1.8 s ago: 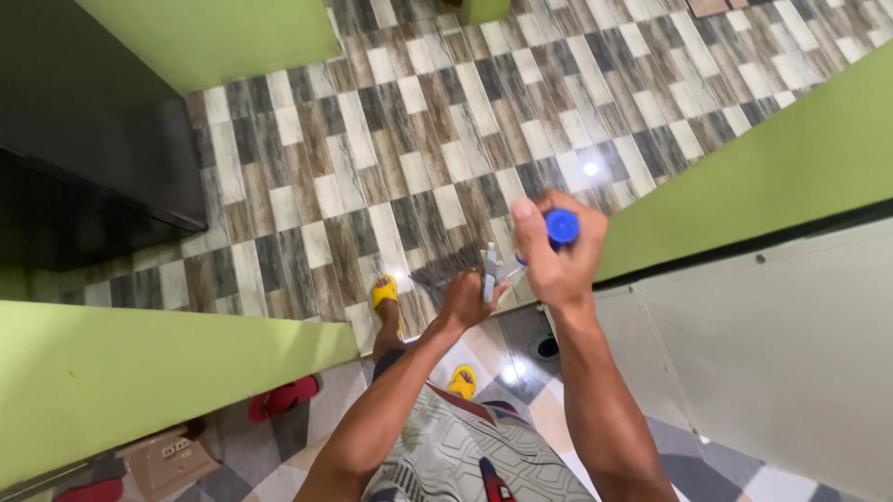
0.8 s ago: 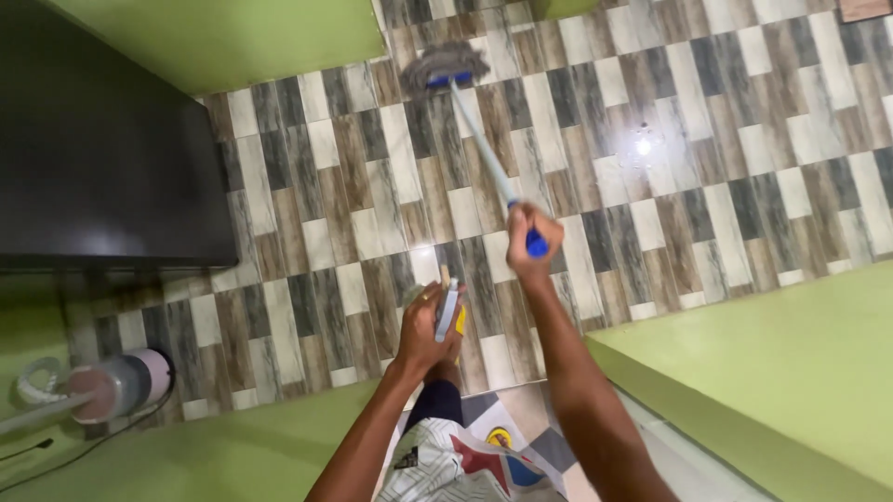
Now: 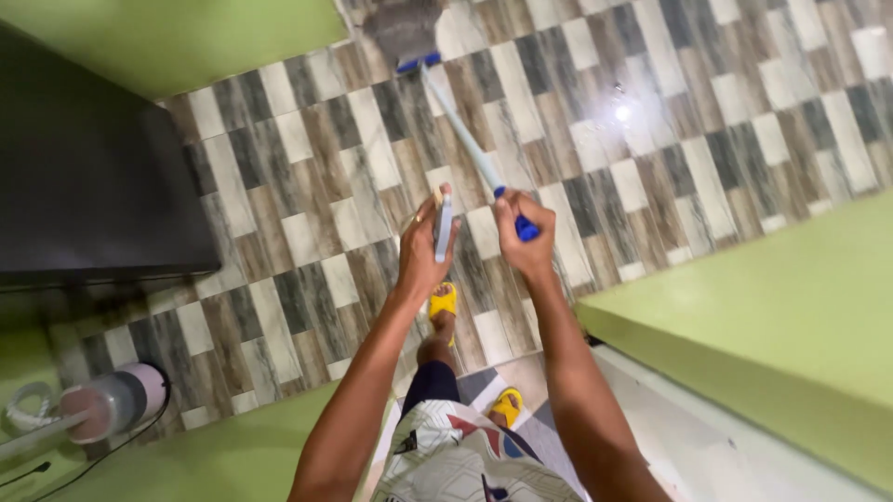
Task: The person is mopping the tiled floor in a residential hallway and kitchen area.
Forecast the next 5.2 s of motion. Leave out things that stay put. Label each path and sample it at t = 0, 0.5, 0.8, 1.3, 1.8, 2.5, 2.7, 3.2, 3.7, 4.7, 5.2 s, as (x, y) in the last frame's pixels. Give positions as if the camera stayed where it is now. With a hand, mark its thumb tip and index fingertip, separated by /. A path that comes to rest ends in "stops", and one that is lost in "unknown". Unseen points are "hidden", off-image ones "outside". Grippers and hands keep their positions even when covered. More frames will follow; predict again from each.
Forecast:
gray string mop with blue grip: (456, 124) outside outside (496, 328) (367, 32) (448, 158) (542, 339) outside outside (592, 417) (569, 317)
spray bottle with gray trigger head: (440, 233) (560, 367) (591, 436) (505, 288) (396, 222) (441, 262) (504, 285) (595, 417) (575, 366) (583, 392) (558, 346)
left hand: (455, 221)/(446, 189) (582, 370)/(577, 346) (618, 449)/(597, 434) (515, 287)/(511, 261) (408, 208)/(392, 176) (457, 250)/(438, 214) (515, 285)/(516, 252) (620, 426)/(607, 406) (591, 363)/(594, 360) (596, 383)/(605, 352) (575, 335)/(590, 315)
right hand: (502, 198)/(511, 223) outside outside (618, 390)/(614, 416) (436, 42)/(435, 81) (537, 202)/(535, 230) (634, 352)/(636, 400) outside outside outside (647, 421)/(641, 434)

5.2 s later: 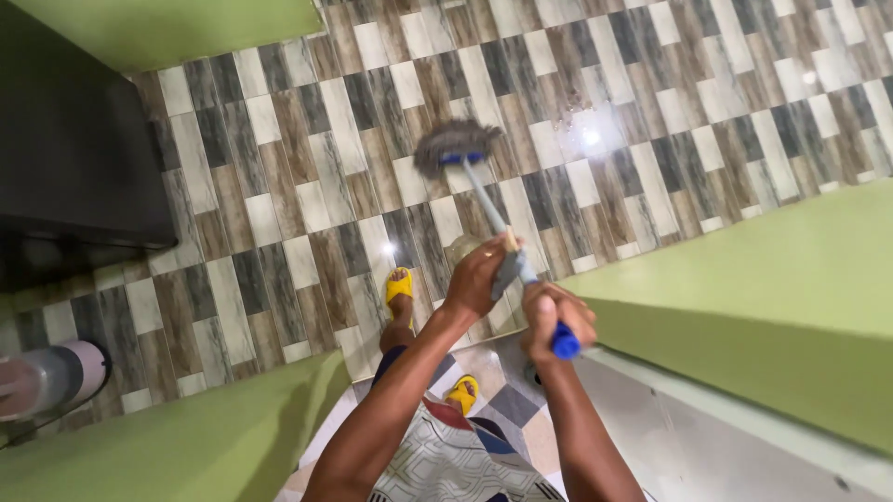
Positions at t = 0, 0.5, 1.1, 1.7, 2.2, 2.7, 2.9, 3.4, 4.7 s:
gray string mop with blue grip: (488, 208) outside (486, 57) outside outside outside outside outside outside
spray bottle with gray trigger head: (493, 272) (396, 182) (487, 163) (519, 134) outside outside outside outside outside
left hand: (509, 263)/(521, 241) (410, 185)/(418, 152) (503, 163)/(512, 146) (536, 136)/(542, 138) outside outside outside outside outside
right hand: (550, 294)/(549, 317) (471, 46)/(473, 65) (569, 70)/(548, 116) (632, 21)/(610, 83) outside outside outside outside outside

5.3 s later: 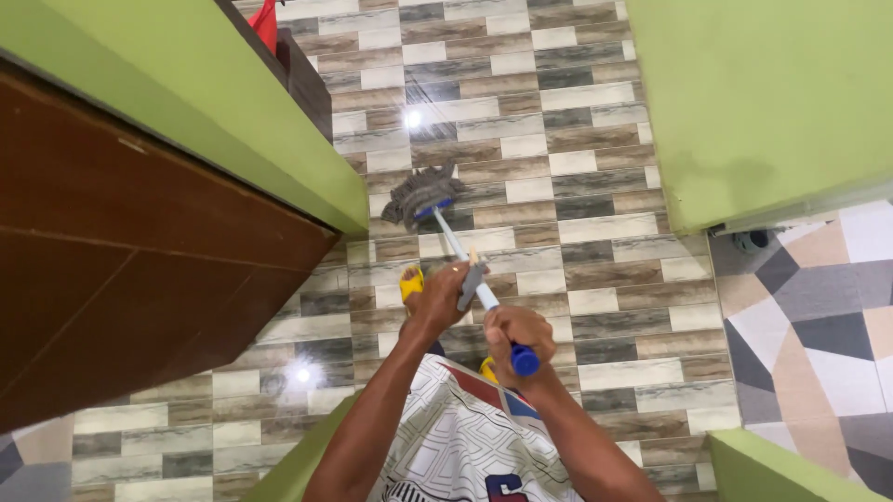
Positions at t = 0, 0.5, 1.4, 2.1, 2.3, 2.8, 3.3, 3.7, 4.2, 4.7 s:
gray string mop with blue grip: (458, 250) (364, 26) (405, 72) (457, 209) (427, 113) outside outside outside (549, 83) (579, 127)
spray bottle with gray trigger head: (466, 284) (355, 168) (407, 159) (468, 247) (452, 200) (378, 39) outside (445, 59) (515, 186) (534, 190)
left hand: (473, 289)/(486, 270) (365, 164)/(355, 140) (409, 163)/(417, 147) (481, 257)/(485, 239) (461, 209)/(470, 189) (396, 35)/(386, 9) outside (455, 60)/(459, 45) (527, 192)/(526, 181) (546, 201)/(548, 193)
right hand: (490, 324)/(504, 346) (367, 82)/(364, 93) (412, 157)/(411, 165) (505, 193)/(502, 230) (467, 150)/(473, 186) outside outside (482, 15)/(480, 34) (569, 57)/(571, 101) (610, 113)/(600, 151)

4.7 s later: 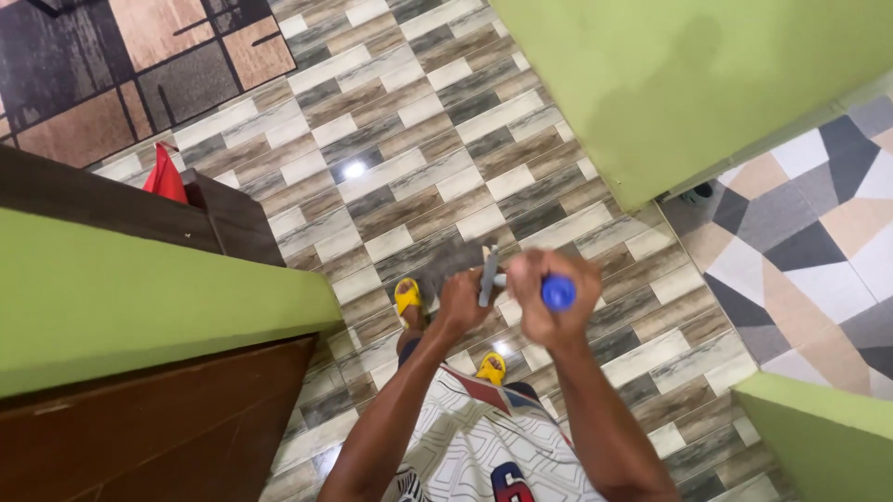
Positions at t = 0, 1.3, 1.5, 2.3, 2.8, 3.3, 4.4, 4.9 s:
gray string mop with blue grip: (498, 279) outside outside (540, 217) (566, 188) (441, 24) outside (597, 122)
spray bottle with gray trigger head: (484, 279) (296, 115) (317, 129) (532, 250) (531, 229) (442, 135) (422, 84) (553, 184)
left hand: (500, 287)/(499, 276) (313, 106)/(310, 91) (334, 124)/(327, 106) (551, 257)/(544, 253) (546, 238)/(547, 225) (453, 130)/(450, 111) (430, 83)/(432, 52) (567, 185)/(569, 169)
right hand: (522, 262)/(527, 292) (324, 17)/(337, 27) (357, 54)/(358, 56) (576, 165)/(580, 207) (617, 175)/(603, 206) (480, 69)/(481, 100) (445, 32)/(454, 44) (622, 142)/(627, 166)

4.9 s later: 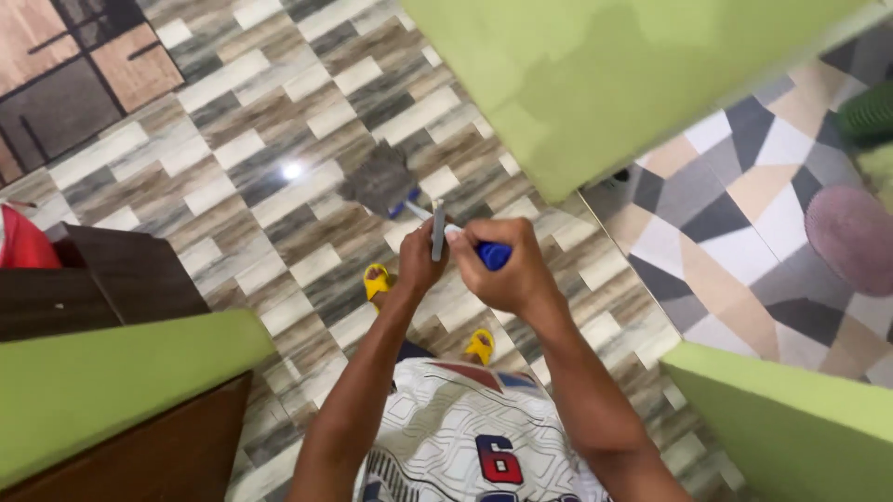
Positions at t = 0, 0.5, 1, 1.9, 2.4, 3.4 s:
gray string mop with blue grip: (426, 216) (562, 300) (470, 153) outside (426, 72) outside
spray bottle with gray trigger head: (435, 236) (519, 288) (466, 213) (326, 116) (450, 156) (296, 94)
left hand: (450, 235)/(449, 219) (542, 296)/(532, 285) (470, 212)/(476, 197) (343, 114)/(331, 86) (453, 168)/(452, 127) (324, 96)/(311, 74)
right hand: (454, 238)/(465, 259) (548, 228)/(553, 266) (529, 183)/(529, 206) outside (500, 111)/(505, 140) outside

